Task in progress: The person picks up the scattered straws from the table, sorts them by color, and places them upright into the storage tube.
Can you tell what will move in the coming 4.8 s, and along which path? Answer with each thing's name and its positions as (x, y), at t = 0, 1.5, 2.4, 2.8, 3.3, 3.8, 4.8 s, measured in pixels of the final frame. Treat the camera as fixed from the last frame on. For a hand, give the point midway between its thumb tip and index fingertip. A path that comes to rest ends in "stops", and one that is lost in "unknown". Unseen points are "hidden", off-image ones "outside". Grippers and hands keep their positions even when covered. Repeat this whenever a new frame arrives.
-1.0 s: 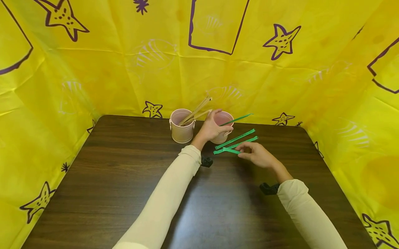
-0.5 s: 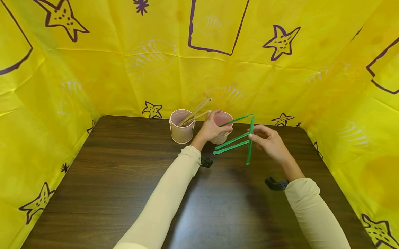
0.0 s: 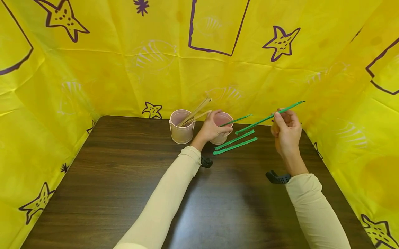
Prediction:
green wrapped straw: (271, 117) (234, 121) stops
green wrapped straw: (235, 146) (235, 146) (235, 146) (236, 146) (239, 152) (241, 155) (255, 135)
right hand: (277, 111) (232, 114) (243, 131) (231, 146) (230, 155) (231, 158) (251, 132)

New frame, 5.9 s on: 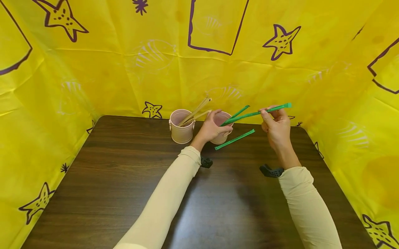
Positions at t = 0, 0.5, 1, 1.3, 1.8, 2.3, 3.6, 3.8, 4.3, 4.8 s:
green wrapped straw: (257, 113) (239, 115) (236, 120) stops
green wrapped straw: (235, 140) (235, 140) (235, 140) (235, 140) (235, 140) (235, 140) (239, 152) (239, 157) (242, 154) (256, 133)
right hand: (263, 110) (238, 114) (233, 115) (245, 114) (245, 131) (232, 141) (231, 155) (232, 160) (234, 155) (256, 128)

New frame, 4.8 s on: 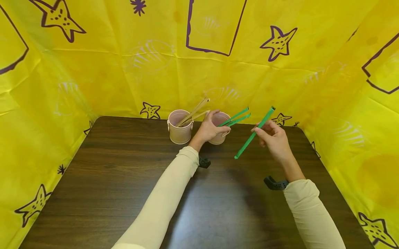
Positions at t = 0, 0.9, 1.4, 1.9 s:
green wrapped straw: (254, 133) (257, 113) (239, 115) (232, 119)
right hand: (254, 128) (260, 109) (236, 111) (230, 112)

